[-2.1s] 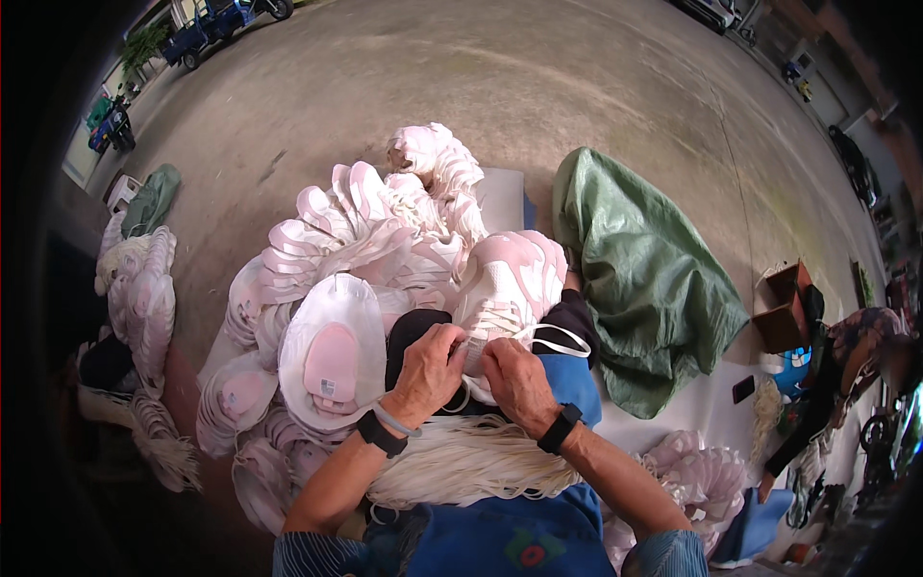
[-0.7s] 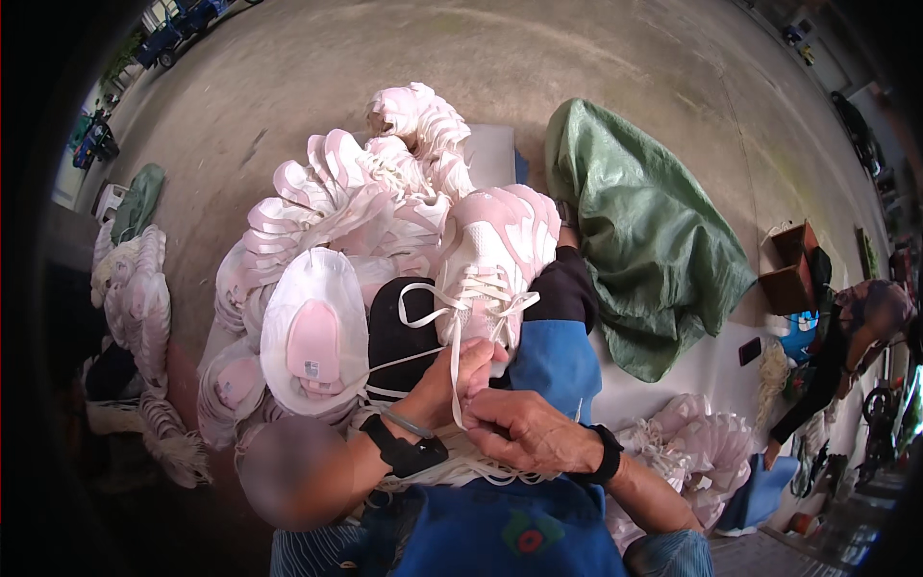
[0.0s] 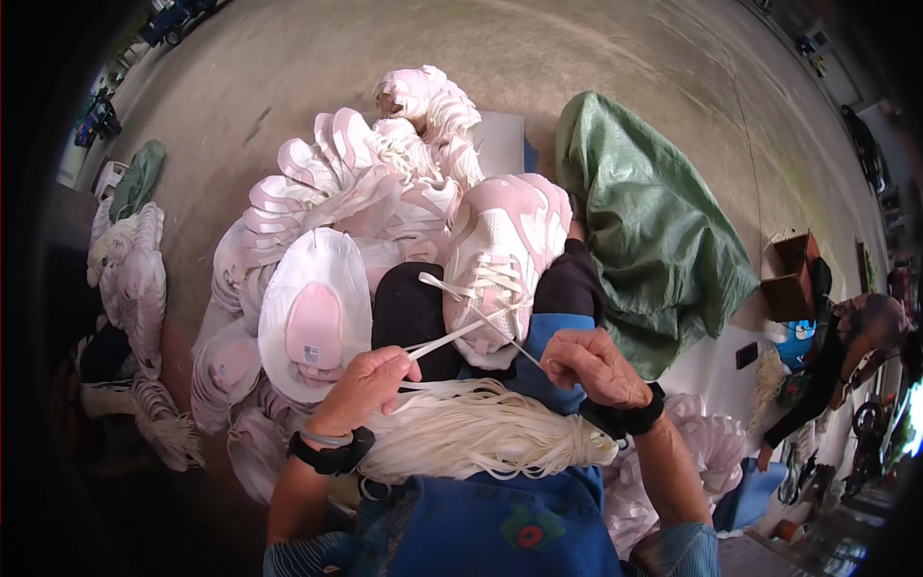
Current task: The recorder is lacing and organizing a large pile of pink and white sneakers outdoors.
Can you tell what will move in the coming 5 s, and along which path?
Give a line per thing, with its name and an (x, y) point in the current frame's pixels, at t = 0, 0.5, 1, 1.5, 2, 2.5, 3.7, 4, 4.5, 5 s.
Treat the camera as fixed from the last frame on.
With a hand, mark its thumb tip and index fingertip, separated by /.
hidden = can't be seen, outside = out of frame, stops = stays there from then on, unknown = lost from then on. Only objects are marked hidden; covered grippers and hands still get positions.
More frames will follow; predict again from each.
left hand: (405, 359)/(413, 381) (330, 383)/(341, 404) (428, 299)/(423, 288) (445, 306)/(443, 300) (445, 308)/(444, 301) (430, 329)/(414, 322) (223, 282)/(237, 290) (303, 312)/(309, 293) (437, 353)/(427, 352) (476, 333)/(471, 322)
right hand: (556, 349)/(555, 373) (597, 310)/(605, 344) (519, 310)/(526, 304) (521, 303)/(522, 302) (528, 303)/(524, 299) (540, 314)/(541, 308) (543, 357)/(533, 345) (545, 346)/(546, 341) (551, 328)/(545, 317) (551, 359)/(546, 356)

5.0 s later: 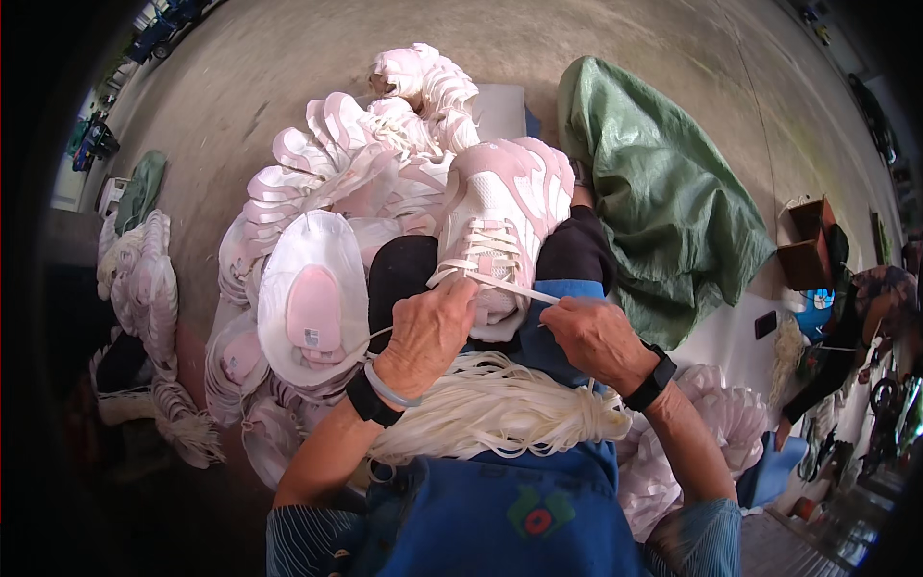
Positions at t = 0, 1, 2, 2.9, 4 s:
left hand: (476, 306)/(470, 294) (435, 317)/(436, 295) (421, 297)/(419, 298) (446, 317)/(439, 315) (445, 278)/(442, 271)
right hand: (557, 331)/(552, 327) (535, 288)/(541, 283) (525, 300)/(534, 286) (523, 307)/(520, 290) (496, 288)/(497, 282)

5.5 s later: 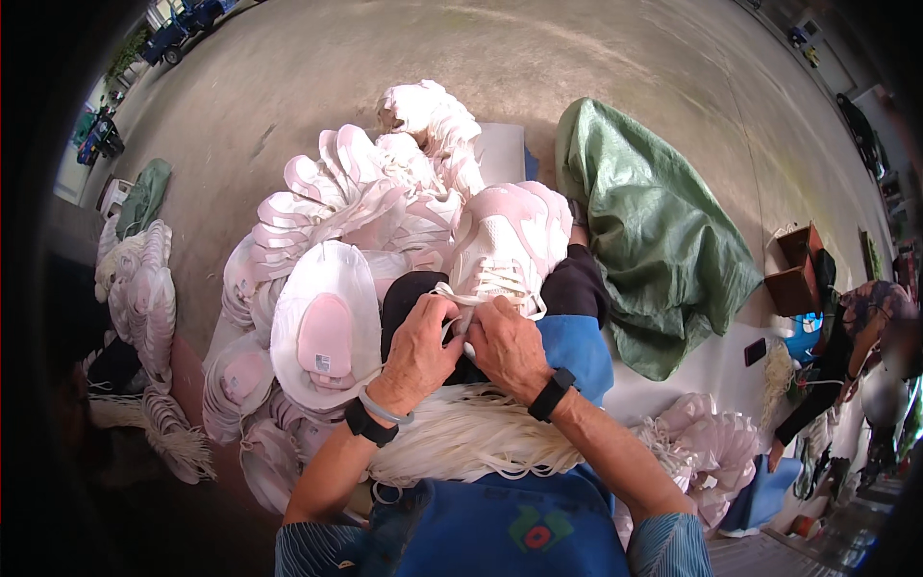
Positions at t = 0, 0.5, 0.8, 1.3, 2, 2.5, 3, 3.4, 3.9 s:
left hand: (460, 338)/(455, 315) (436, 294)/(425, 287) (468, 298)/(466, 290) (477, 271)/(470, 263) (459, 267)/(450, 259) (512, 350)/(493, 346) (501, 349)/(486, 346) (486, 343)/(479, 342) (493, 316)/(478, 313)
right hand: (477, 323)/(482, 319) (536, 324)/(535, 328) (548, 304)/(547, 300) (519, 278)/(519, 273) (516, 272)/(528, 279) (538, 322)/(546, 307) (524, 314)/(531, 307) (520, 332)/(529, 325) (531, 320)/(531, 312)

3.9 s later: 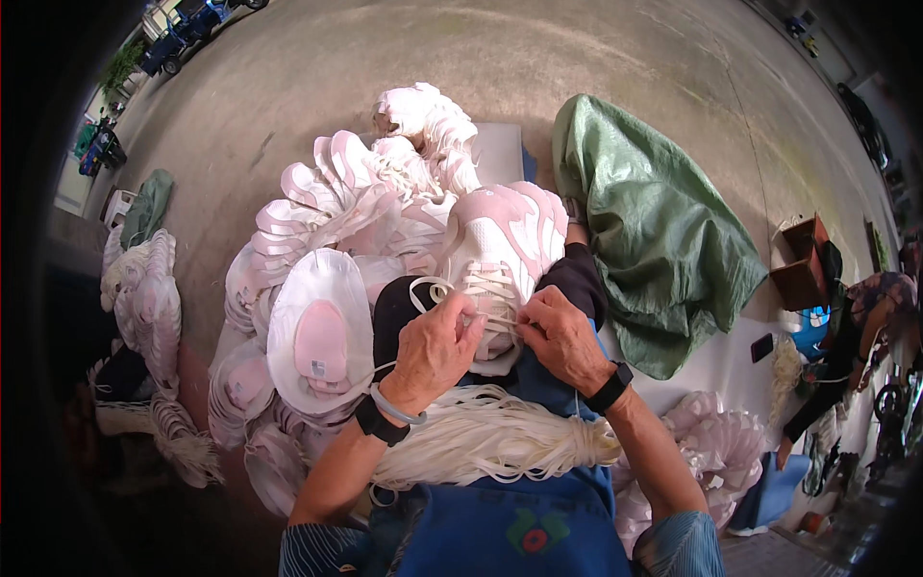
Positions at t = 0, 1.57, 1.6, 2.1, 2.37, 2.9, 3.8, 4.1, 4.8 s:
left hand: (484, 321)/(469, 317) (478, 323)/(474, 313) (480, 325)/(477, 317) (478, 329)/(478, 313) (473, 330)/(474, 322) (458, 329)/(459, 326) (444, 323)/(448, 320) (457, 322)/(453, 313) (464, 359)/(451, 357)

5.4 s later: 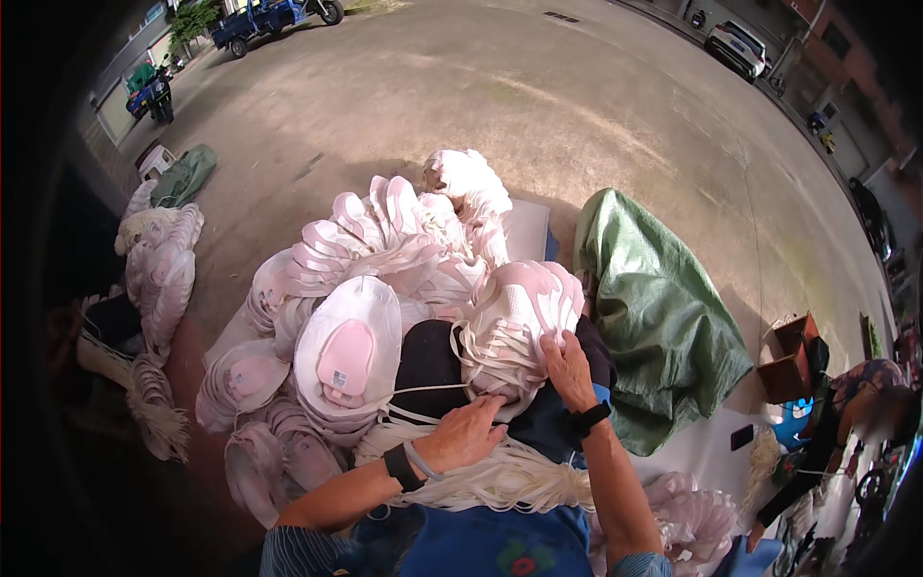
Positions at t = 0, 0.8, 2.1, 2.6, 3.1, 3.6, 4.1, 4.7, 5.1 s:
pink and white sneaker upper: (348, 348) (429, 329) (515, 343) stops
white flat shoelace: hidden hidden hidden hidden hidden (580, 471) (651, 452) hidden hidden
left hand: (505, 430)/(503, 400) (371, 334)/(397, 347) (483, 359)/(482, 330) (554, 450)/(560, 432) (544, 502)/(574, 459) (548, 502)/(572, 458) (547, 503)/(570, 460) (553, 501)/(573, 460) (559, 497)/(574, 466)
right hand: (544, 341)/(561, 335) (526, 360)/(527, 350) (531, 379)/(545, 364) (617, 448)/(614, 446) (596, 473)/(594, 468) (590, 471)/(586, 465) (737, 416)/(732, 422) unknown

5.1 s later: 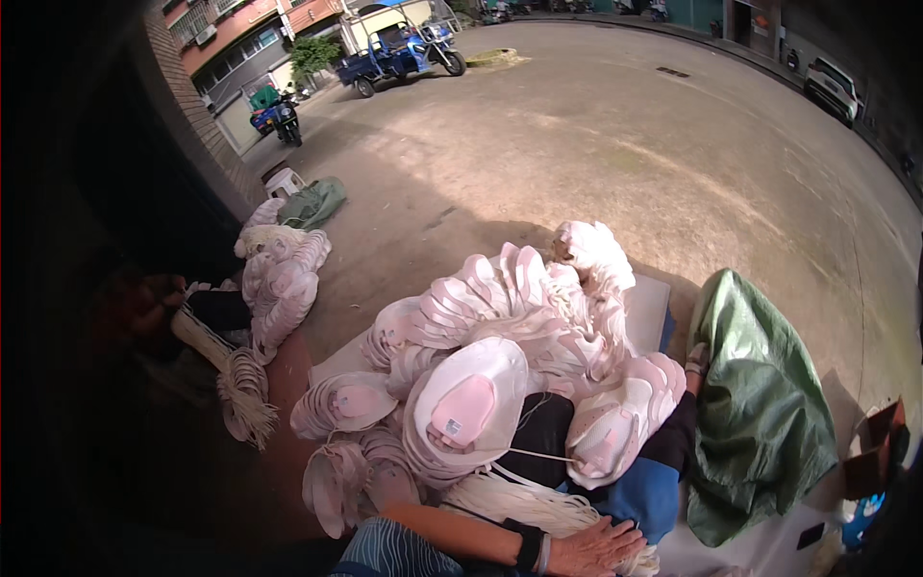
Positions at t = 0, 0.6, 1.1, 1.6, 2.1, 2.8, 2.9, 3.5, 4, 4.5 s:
white flat shoelace: hidden (753, 386) (600, 472) (619, 477) (604, 469) (568, 472) (562, 485) (616, 472) (629, 466) (629, 470)
left hand: (615, 572)/(638, 546) (618, 458)/(647, 463) (501, 358)/(517, 360) (586, 425)/(594, 414) (583, 433)/(596, 435) (567, 408)/(587, 420) (549, 388)/(566, 398) (583, 417)/(586, 403) (588, 437)/(585, 405) (580, 437)/(583, 411)
right hand: (920, 346)/(910, 352) (676, 492)/(673, 492) (687, 523)/(686, 531) (689, 473)/(685, 472) (642, 431)/(625, 436) (572, 499)/(576, 497) (575, 521)/(580, 520) (642, 432)/(639, 420) (629, 386)/(652, 369) (636, 400)/(668, 393)

